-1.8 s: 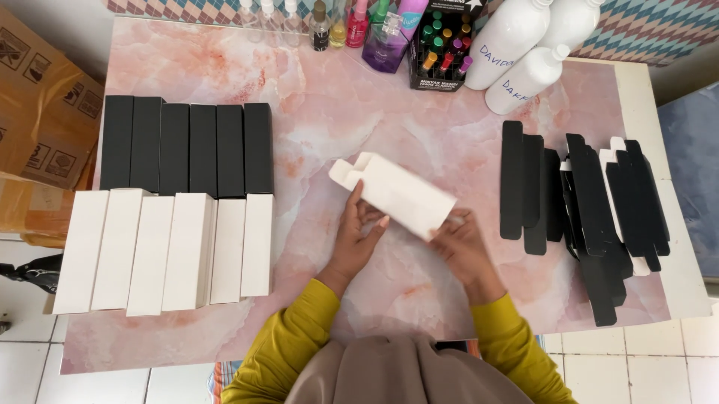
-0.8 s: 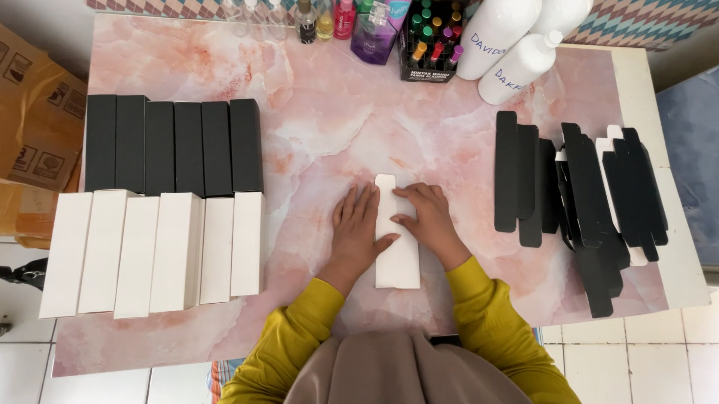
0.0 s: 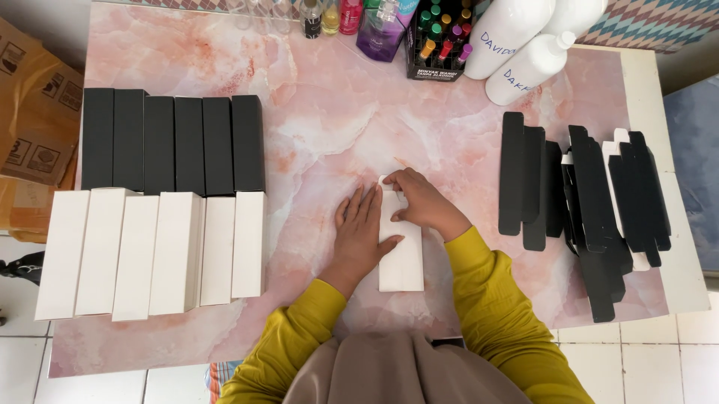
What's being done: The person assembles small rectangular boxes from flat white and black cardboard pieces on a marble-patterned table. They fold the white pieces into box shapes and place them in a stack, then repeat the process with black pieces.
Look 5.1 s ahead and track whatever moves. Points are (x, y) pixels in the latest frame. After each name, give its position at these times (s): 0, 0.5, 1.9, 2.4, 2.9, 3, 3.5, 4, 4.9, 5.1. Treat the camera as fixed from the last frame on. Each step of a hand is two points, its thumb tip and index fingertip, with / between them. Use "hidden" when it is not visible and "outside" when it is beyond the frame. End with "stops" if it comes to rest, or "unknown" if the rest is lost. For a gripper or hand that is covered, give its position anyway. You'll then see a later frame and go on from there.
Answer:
white cardboard box: (400, 241) (402, 242) (409, 248) (398, 242) (393, 250) (387, 252) (387, 258) (386, 264) stops
left hand: (401, 238)/(378, 188) (400, 239)/(379, 189) (399, 230)/(396, 207) (393, 226)/(380, 205) (372, 211)/(378, 190) (371, 211)/(380, 198) (380, 219)/(381, 209) (384, 221)/(388, 214) stops
right hand: (395, 221)/(388, 186) (389, 222)/(388, 191) (419, 222)/(417, 200) (391, 212)/(391, 188) (382, 211)/(383, 210) (383, 216)/(382, 214) (394, 222)/(417, 188) (400, 237)/(405, 224) (396, 256)/(397, 230) (401, 243)/(402, 232)

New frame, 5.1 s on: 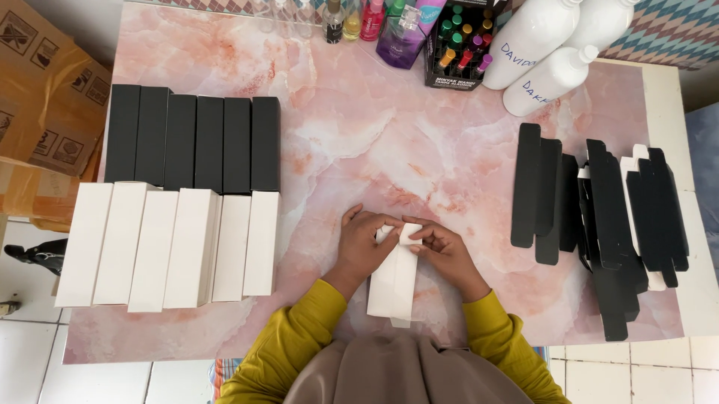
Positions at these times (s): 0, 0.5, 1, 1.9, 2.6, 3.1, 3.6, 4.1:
white cardboard box: (393, 272) (394, 273) (396, 258) (402, 237) (438, 219) (442, 217) (439, 212) (442, 204)
left hand: (396, 230)/(400, 224) (406, 243)/(406, 226) (404, 229)/(381, 187) (407, 241)/(388, 188) (401, 233)/(403, 201) (405, 233)/(393, 209) (395, 224)/(396, 219) (405, 239)/(408, 226)
right hand: (411, 248)/(413, 238) (412, 243)/(425, 224) (423, 249)/(428, 209) (411, 228)/(422, 199) (448, 223)/(458, 202) (450, 218)/(460, 212) (448, 225)/(466, 212) (415, 236)/(462, 202)

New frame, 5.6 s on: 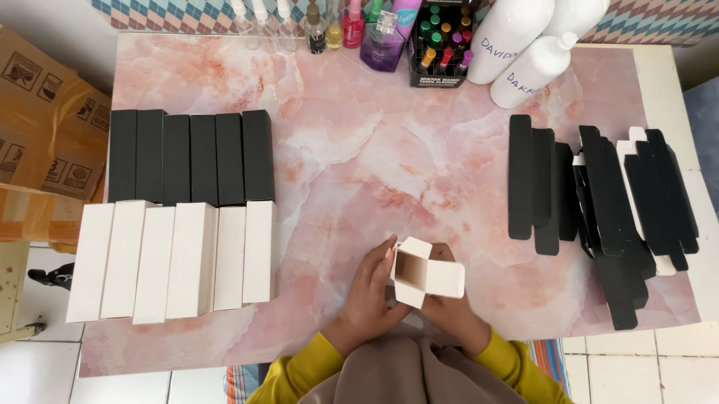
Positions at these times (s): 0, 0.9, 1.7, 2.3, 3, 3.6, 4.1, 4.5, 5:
left hand: (413, 293)/(391, 251) (395, 278)/(401, 270) (384, 284)/(392, 272) (396, 279)/(406, 270) (395, 289)/(398, 252) (397, 286)/(403, 259) (397, 284)/(402, 258) (399, 284)/(404, 259) (399, 281)/(404, 282)
right hand: (405, 297)/(416, 259) (409, 282)/(413, 253) (397, 295)/(404, 269) (408, 292)/(448, 238) (406, 296)/(426, 232) (408, 307)/(415, 271) (426, 282)/(419, 278) (424, 285)/(418, 278) (425, 294)/(420, 281)

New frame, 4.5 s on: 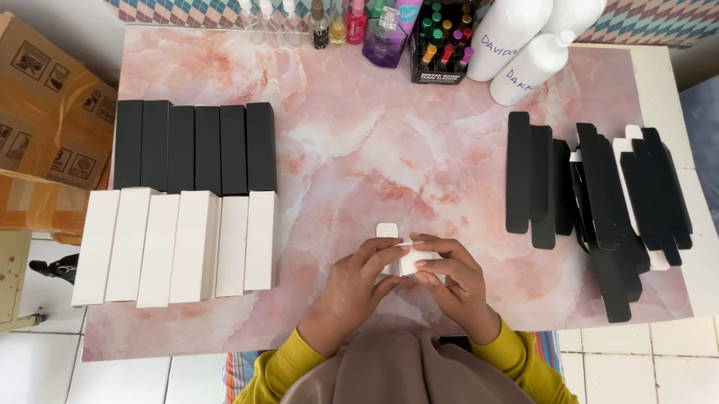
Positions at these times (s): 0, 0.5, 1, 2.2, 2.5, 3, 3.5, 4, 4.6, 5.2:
white cardboard box: (415, 260) (414, 260) (410, 255) (388, 224) (408, 236) (407, 251) (404, 265) (397, 260) (404, 266) (405, 260)
left hand: (399, 274)/(404, 248) (399, 271)/(404, 270) (394, 271)/(407, 270) (389, 275)/(371, 230) (394, 279)/(383, 243) (395, 279)/(384, 245) (396, 283)/(397, 266) (401, 281)/(392, 263) (398, 278)/(393, 252) (402, 278)/(394, 250)
right hand: (424, 273)/(418, 266) (424, 282)/(419, 269) (421, 272)/(414, 267) (408, 255)/(423, 223) (412, 250)/(439, 216) (398, 271)/(413, 238) (394, 285)/(398, 275) (413, 290)/(415, 253) (415, 284)/(413, 266) (415, 274)/(414, 262)

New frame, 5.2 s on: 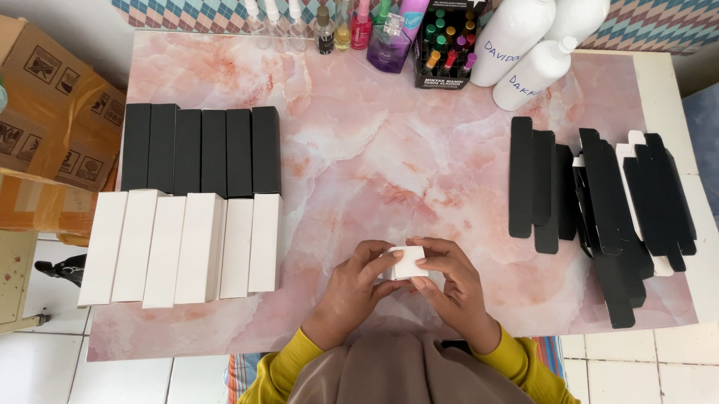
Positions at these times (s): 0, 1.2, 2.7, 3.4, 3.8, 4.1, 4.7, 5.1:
white cardboard box: (408, 263) (407, 250) (394, 238) (393, 236) (400, 240) stops
left hand: (404, 281)/(397, 253) (405, 277)/(398, 256) (399, 289)/(382, 237) (399, 286)/(390, 239) (404, 291)/(386, 244) stops
right hand: (418, 277)/(417, 265) (408, 271)/(413, 258) (395, 207)/(398, 191) (392, 186)/(397, 191) (388, 264)/(401, 192) (388, 213)/(404, 191) (400, 242)/(414, 207) (416, 186)/(426, 187)

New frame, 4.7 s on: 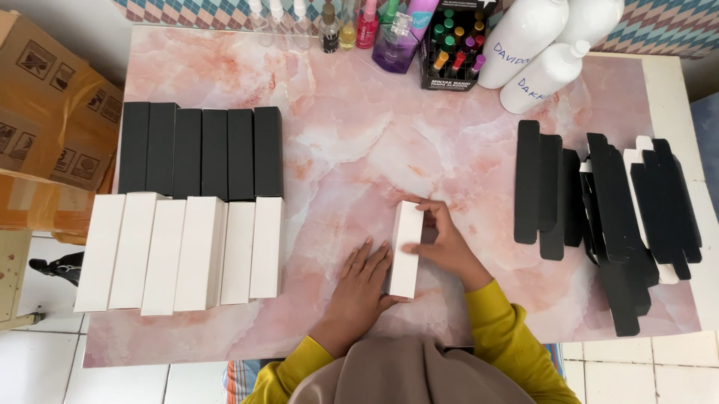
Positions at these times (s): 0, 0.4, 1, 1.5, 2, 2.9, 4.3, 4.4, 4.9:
right hand: (405, 248)/(420, 213) (422, 191)/(432, 193) (395, 244)/(411, 204) (407, 245)/(412, 200) (420, 193)/(424, 190) (390, 279)/(402, 210) (402, 210)/(406, 200) (405, 203)/(407, 199) (415, 234)/(423, 208)

